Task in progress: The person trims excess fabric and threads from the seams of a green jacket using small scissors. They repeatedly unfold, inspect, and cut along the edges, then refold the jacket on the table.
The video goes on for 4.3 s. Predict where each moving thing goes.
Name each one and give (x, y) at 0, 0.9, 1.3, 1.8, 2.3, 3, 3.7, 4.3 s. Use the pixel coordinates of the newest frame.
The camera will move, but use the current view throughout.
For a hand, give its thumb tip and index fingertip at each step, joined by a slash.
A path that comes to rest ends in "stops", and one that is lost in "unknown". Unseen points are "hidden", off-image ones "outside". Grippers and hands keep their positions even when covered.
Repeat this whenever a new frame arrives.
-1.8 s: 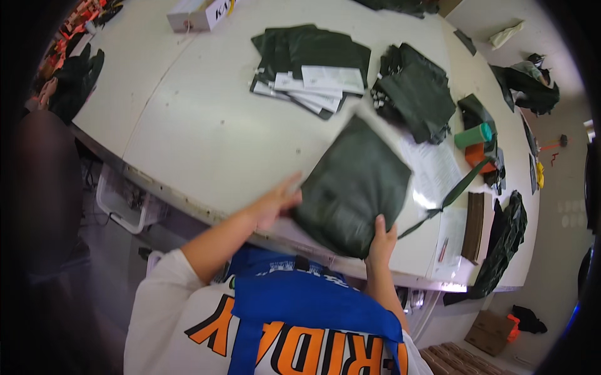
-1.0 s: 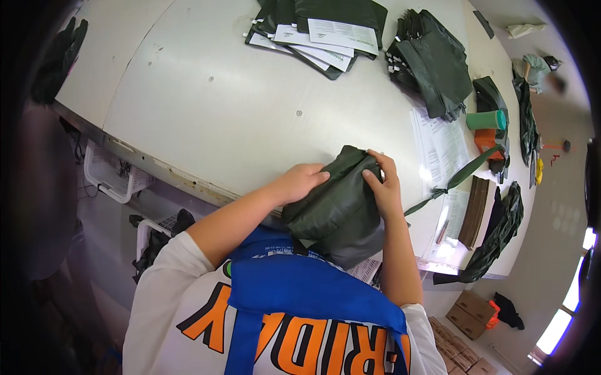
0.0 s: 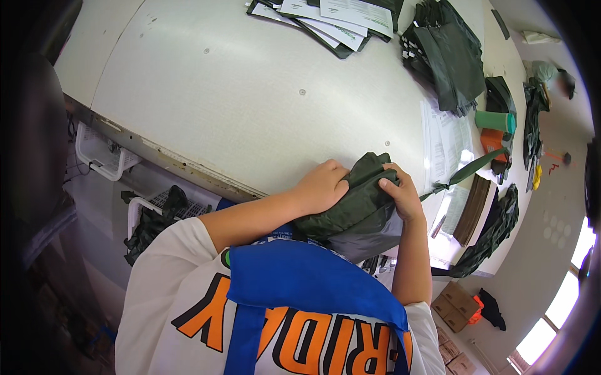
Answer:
dark green zip pouch with printed front: (368, 230) (369, 233) (360, 235) (363, 224) (361, 233) (355, 205) (389, 189) (374, 179)
folded dark green garment: (352, 202) (345, 212) (332, 210) (335, 205) (335, 211) (325, 194) (346, 173) (341, 155)
left hand: (344, 183)/(349, 174) (353, 195)/(352, 197) (352, 194)/(349, 191) (334, 178)/(331, 175) (353, 168)/(351, 162) (301, 176)/(300, 165) (316, 166)/(314, 165) (317, 179)/(312, 178)
right hand: (379, 183)/(377, 171) (378, 205)/(375, 177) (372, 196)/(370, 182) (374, 184)/(378, 173) (360, 175)/(375, 170) (362, 189)/(379, 183) (347, 196)/(360, 180) (330, 194)/(325, 180)

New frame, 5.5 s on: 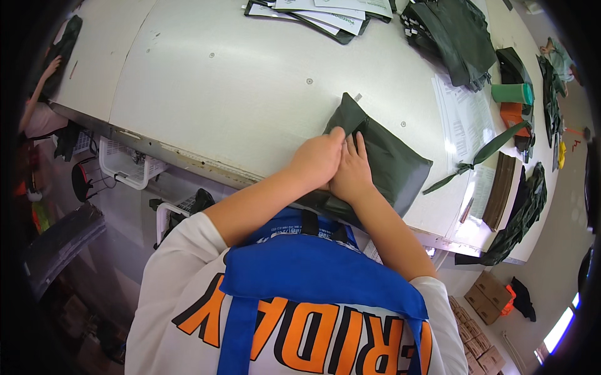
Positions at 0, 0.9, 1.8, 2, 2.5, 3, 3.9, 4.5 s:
dark green zip pouch with printed front: (380, 164) (387, 172) (384, 171) (383, 166) (365, 175) (373, 174) (406, 316) (437, 267)
left hand: (339, 145)/(332, 142) (363, 155)/(359, 149) (361, 164)/(355, 159) (334, 195)/(327, 190) (328, 201)/(321, 197) (359, 188)/(365, 148) (370, 326)/(397, 315) (380, 258)/(388, 245)
right hand: (320, 178)/(331, 140) (348, 182)/(360, 151) (351, 200)/(352, 194) (351, 194)/(352, 188) (372, 139)/(374, 138) (386, 182)/(409, 167) (401, 337)/(408, 330) (431, 286)/(427, 284)

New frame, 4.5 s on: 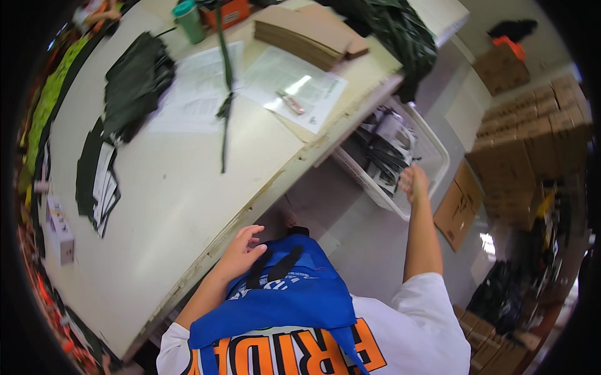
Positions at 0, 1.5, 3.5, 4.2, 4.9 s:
dark green hooded jacket: hidden (280, 346) (86, 245) (106, 200) (107, 189)
left hand: (264, 249)/(262, 230) (303, 329)/(304, 330) unknown
right hand: (412, 164)/(410, 165) (166, 285)/(148, 284) (114, 238)/(113, 249) (148, 184)/(153, 191) (109, 252)/(111, 250)

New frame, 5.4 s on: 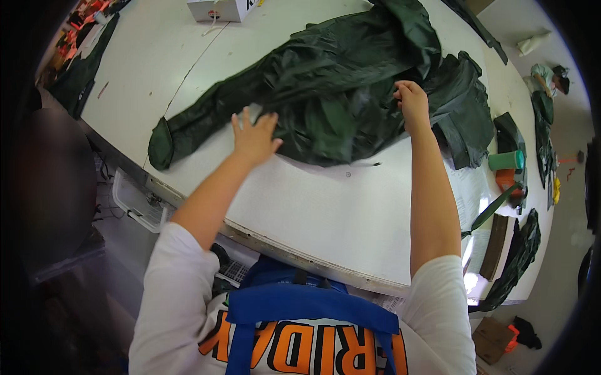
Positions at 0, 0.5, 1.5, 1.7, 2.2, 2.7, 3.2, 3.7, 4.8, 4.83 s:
dark green hooded jacket: (329, 89) (323, 82) (355, 138) (342, 135) (340, 122) (346, 137) (356, 146) (350, 155) (347, 134) (347, 133)
left hand: (284, 142)/(278, 114) (264, 123)/(250, 105) (333, 254)/(337, 232) (334, 263)/(342, 243) (337, 259)/(338, 239) (291, 268)/(282, 257) (292, 252)/(283, 252) (269, 232)/(260, 236) (355, 248)/(363, 229) (354, 248)/(364, 230)
right hand: (393, 87)/(390, 87) (394, 179)/(392, 157) (351, 301)/(351, 264) (348, 295)/(340, 265) (364, 246)/(367, 224) (417, 257)/(432, 244) (422, 241)/(423, 233) (366, 293)/(359, 290) (399, 240)/(412, 234) (404, 240)/(416, 238)

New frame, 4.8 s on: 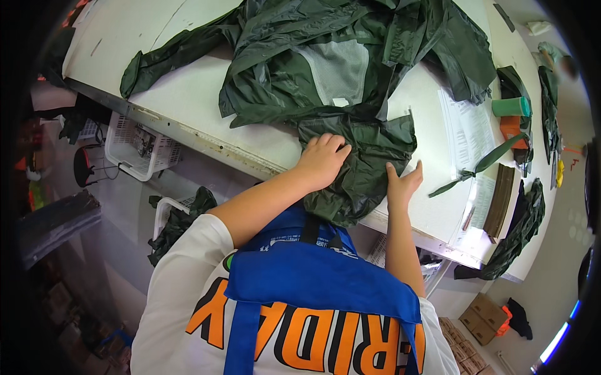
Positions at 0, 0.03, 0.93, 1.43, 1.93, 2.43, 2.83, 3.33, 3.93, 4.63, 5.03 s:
dark green hooded jacket: (329, 52) (330, 52) (328, 46) (328, 47) (328, 45) (322, 39) (330, 37) (326, 34) (322, 42) (323, 47) (326, 46)
left hand: (340, 168)/(348, 146) (339, 169)/(350, 147) (334, 174)/(345, 152) (323, 170)/(333, 152) (329, 177)/(332, 173) (342, 169)/(340, 165) (335, 160)/(335, 149) (324, 143)/(324, 130) (329, 161)/(328, 149) (329, 139)/(327, 128) (326, 134)/(335, 119)
right hand: (393, 165)/(407, 160) (399, 167)/(413, 166) (381, 109)/(388, 90) (355, 176)/(357, 163) (348, 161)/(359, 140) (347, 159)/(347, 154) (345, 152)/(346, 140) (344, 133)/(342, 125) (353, 128)/(357, 126) (340, 148)/(343, 132) (361, 133)/(359, 130)

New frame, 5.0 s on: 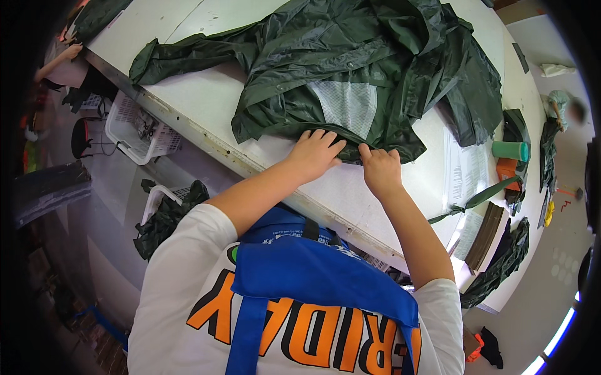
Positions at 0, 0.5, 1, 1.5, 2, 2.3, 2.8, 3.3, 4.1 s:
dark green hooded jacket: (347, 67) (346, 71) (343, 72) (341, 80) (345, 89) (341, 91) (337, 93) (340, 92) (336, 101)
left hand: (334, 155)/(344, 142) (320, 155)/(325, 145) (309, 152)/(322, 142) (357, 173)/(362, 161) (365, 172)/(366, 160) (357, 175)/(356, 169) (353, 179)/(356, 173) (353, 181)/(358, 174) (350, 185)/(356, 174)
right hand: (367, 159)/(366, 156) (363, 168)/(361, 153) (369, 167)/(368, 159) (359, 175)/(357, 161) (377, 177)/(379, 158) (372, 168)/(373, 167) (367, 168)/(368, 171) (362, 182)/(367, 177) (364, 182)/(364, 182)

